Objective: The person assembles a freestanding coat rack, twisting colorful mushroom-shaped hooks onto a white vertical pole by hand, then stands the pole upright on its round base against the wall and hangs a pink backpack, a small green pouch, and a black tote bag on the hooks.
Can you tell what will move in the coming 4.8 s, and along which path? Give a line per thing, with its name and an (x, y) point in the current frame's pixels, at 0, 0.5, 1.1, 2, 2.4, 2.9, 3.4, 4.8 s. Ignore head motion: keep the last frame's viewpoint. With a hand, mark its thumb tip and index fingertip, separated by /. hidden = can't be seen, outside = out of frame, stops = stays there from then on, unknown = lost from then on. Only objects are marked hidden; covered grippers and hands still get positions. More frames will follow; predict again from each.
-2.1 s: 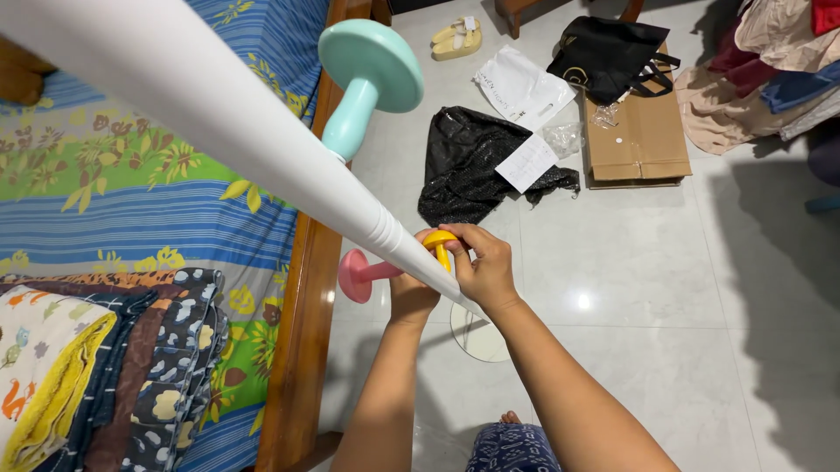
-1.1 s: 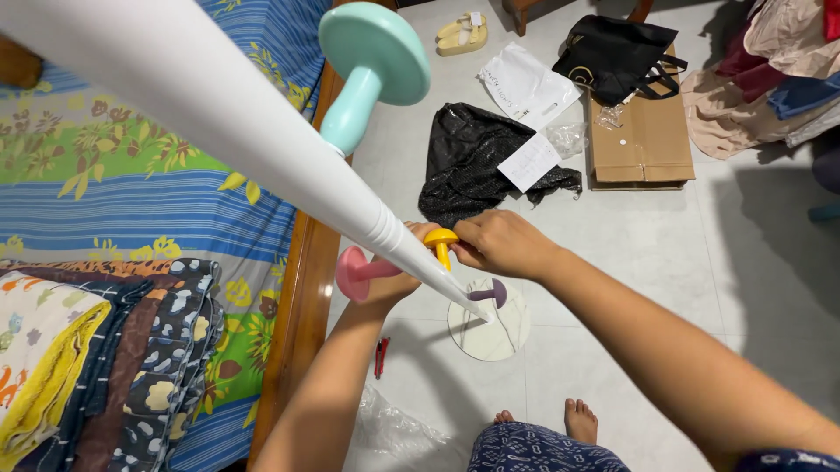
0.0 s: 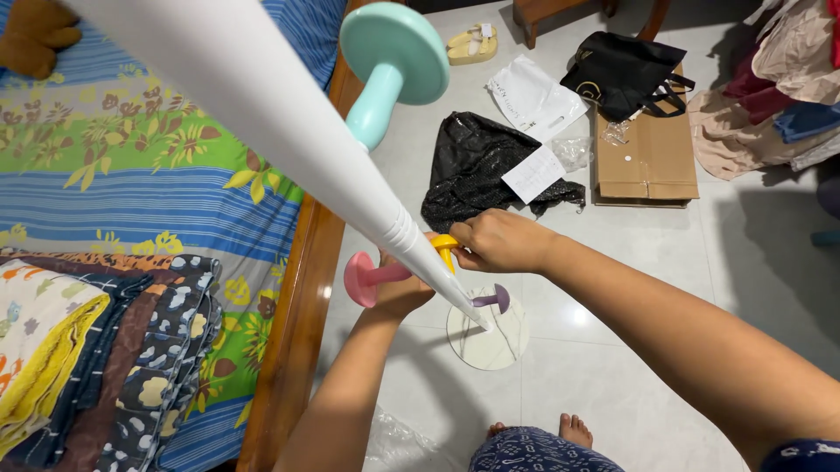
white coat rack pole with round base: (398, 236) (399, 242) (376, 272) (376, 272) (376, 272) (376, 272) (376, 272) (294, 284)
yellow mushroom-shaped hook: (445, 246) (445, 254) (437, 330) outside outside outside outside hidden
left hand: (448, 257)/(447, 236) (442, 268)/(439, 243) (275, 324)/(271, 290) (304, 444)/(325, 355) (338, 425)/(341, 357) (314, 459)/(311, 390) (381, 331)/(333, 328) (401, 299)/(404, 294)
right hand: (456, 255)/(466, 241) (458, 262)/(457, 246) (500, 260)/(480, 229) (539, 238)/(462, 237) (515, 237)/(453, 248) (532, 223)/(468, 231) (356, 353)/(339, 305) (308, 337)/(328, 336)

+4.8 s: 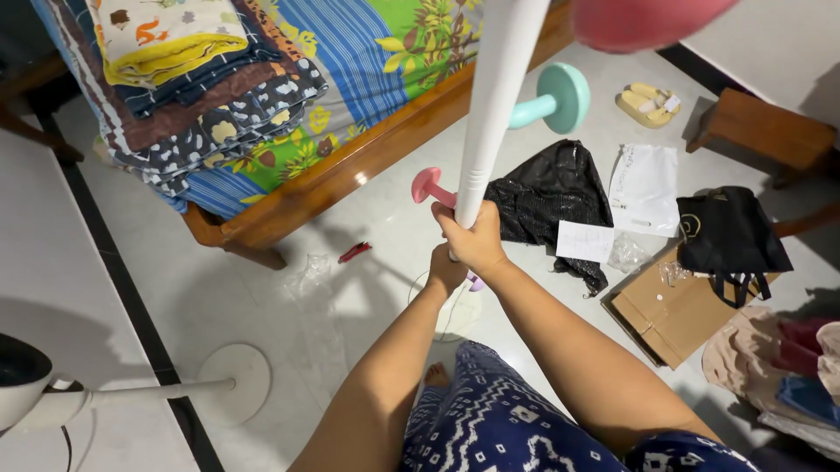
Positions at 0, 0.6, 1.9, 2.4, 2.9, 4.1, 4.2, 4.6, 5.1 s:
white coat rack pole with round base: (476, 170) (545, 81) outside outside outside outside outside outside outside
left hand: (469, 252)/(471, 252) (505, 196)/(509, 198) outside/(641, 2) outside outside outside outside outside outside
right hand: (436, 208)/(443, 221) (499, 121)/(501, 135) outside outside outside outside outside outside outside

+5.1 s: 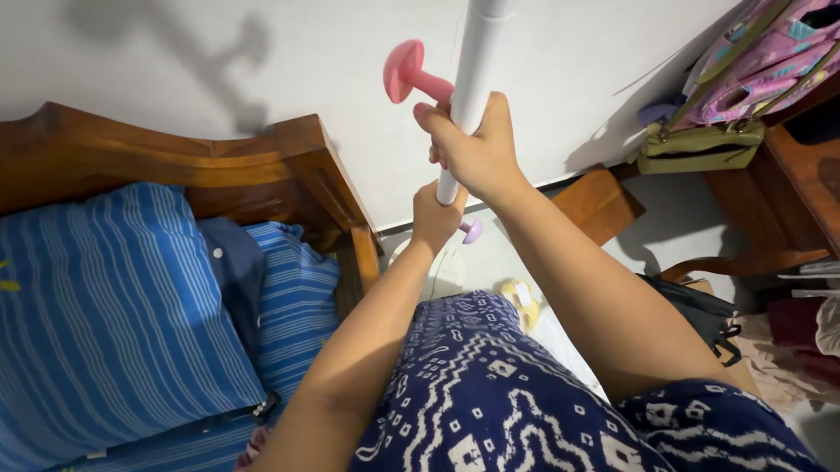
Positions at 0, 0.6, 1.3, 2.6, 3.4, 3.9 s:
white coat rack pole with round base: (475, 66) (524, 83) (483, 113) (522, 100) (370, 198) (494, 288)
left hand: (464, 182)/(461, 201) (496, 186)/(492, 198) (506, 192)/(504, 175) (538, 193)/(523, 184) (500, 201)/(479, 195) (479, 255)/(481, 267)
right hand: (421, 111)/(413, 106) (472, 122)/(465, 109) (485, 138)/(475, 122) (529, 139)/(537, 142) (665, 216)/(664, 226) (633, 239)/(632, 243)

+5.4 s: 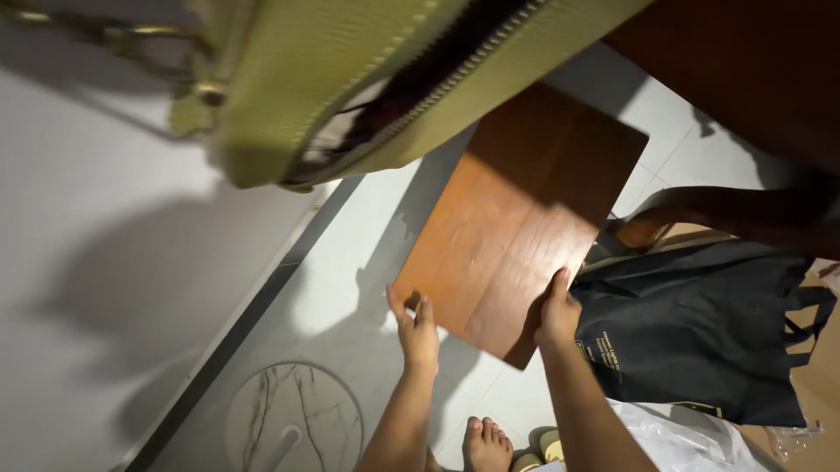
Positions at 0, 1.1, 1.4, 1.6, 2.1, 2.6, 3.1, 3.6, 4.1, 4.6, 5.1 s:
white coat rack pole with round base: (289, 443) (289, 443) (289, 443) (289, 443) (289, 443) outside outside hidden hidden hidden hidden
small wooden stool: (521, 223) (792, 133) stops
left hand: (426, 300)/(390, 287) (490, 252)/(502, 230) (508, 467)/(530, 390) outside unknown
right hand: (564, 273)/(542, 288) (616, 296)/(585, 283) (782, 295)/(688, 278) unknown

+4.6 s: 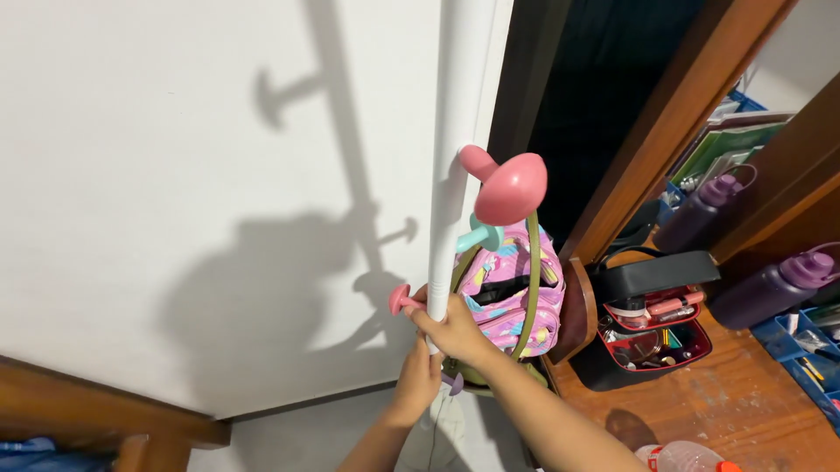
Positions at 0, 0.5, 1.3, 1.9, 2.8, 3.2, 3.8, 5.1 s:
white coat rack pole with round base: (442, 256) (420, 269) (432, 282) stops
pink patterned backpack: (509, 288) (509, 288) (509, 288) (509, 288) (535, 369) (527, 431) (501, 452) outside
small olive green pouch with strap: (505, 375) (505, 375) (520, 385) outside outside hidden hidden outside
small purple bag with strap: (483, 339) (483, 339) (483, 339) (483, 339) (483, 339) (483, 339) (502, 367) (480, 373)
left hand: (438, 352)/(429, 325) (428, 356)/(429, 339) (493, 365)/(481, 339) (522, 366)/(533, 386) (448, 442)/(430, 456) (514, 428)/(494, 383) (474, 462)/(455, 457) outside
right hand: (408, 312)/(412, 310) (534, 207)/(550, 192) (583, 266)/(581, 270) (560, 303)/(547, 269) (599, 348)/(598, 332) (548, 399)/(547, 385) (505, 252)/(512, 254) (554, 161)/(558, 160)

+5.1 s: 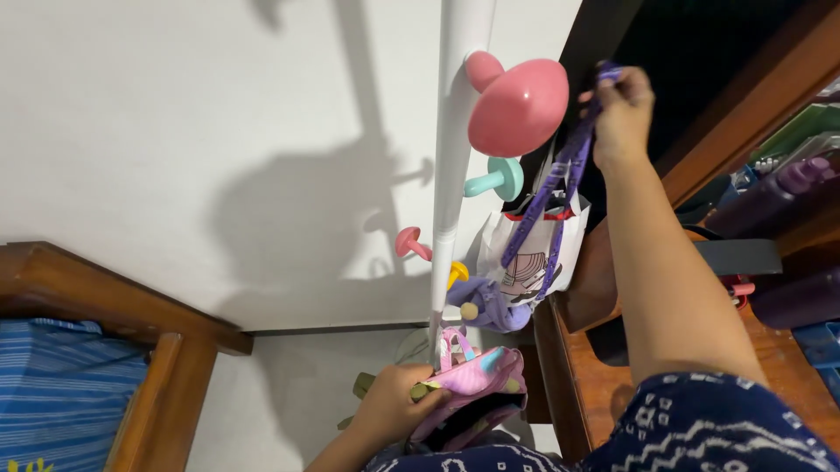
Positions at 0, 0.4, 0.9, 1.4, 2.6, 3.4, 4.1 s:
white coat rack pole with round base: (446, 210) (446, 210) (446, 210) (446, 210) (515, 219) (458, 232) (458, 232)
pink patterned backpack: (472, 397) (466, 394) (359, 403) (288, 389) (254, 387) (290, 349) (340, 325)
small olive green pouch with strap: (361, 400) (354, 391) (293, 411) (228, 431) (202, 462) (264, 359) (321, 371)
small purple bag with strap: (488, 303) (501, 324) (535, 375) (453, 398) (415, 354) (446, 273) (442, 261)
left hand: (445, 395)/(436, 387) (440, 393)/(428, 385) (337, 385)/(331, 374) (294, 354)/(289, 344) (287, 335)/(281, 327) (328, 303)/(334, 284) (386, 262)/(401, 237)
right hand: (604, 77)/(610, 76) (659, 193)/(636, 186) (669, 236)/(652, 223) (662, 307)/(652, 278) (507, 234)/(510, 186) (467, 260)/(480, 243) (410, 292)/(424, 289)

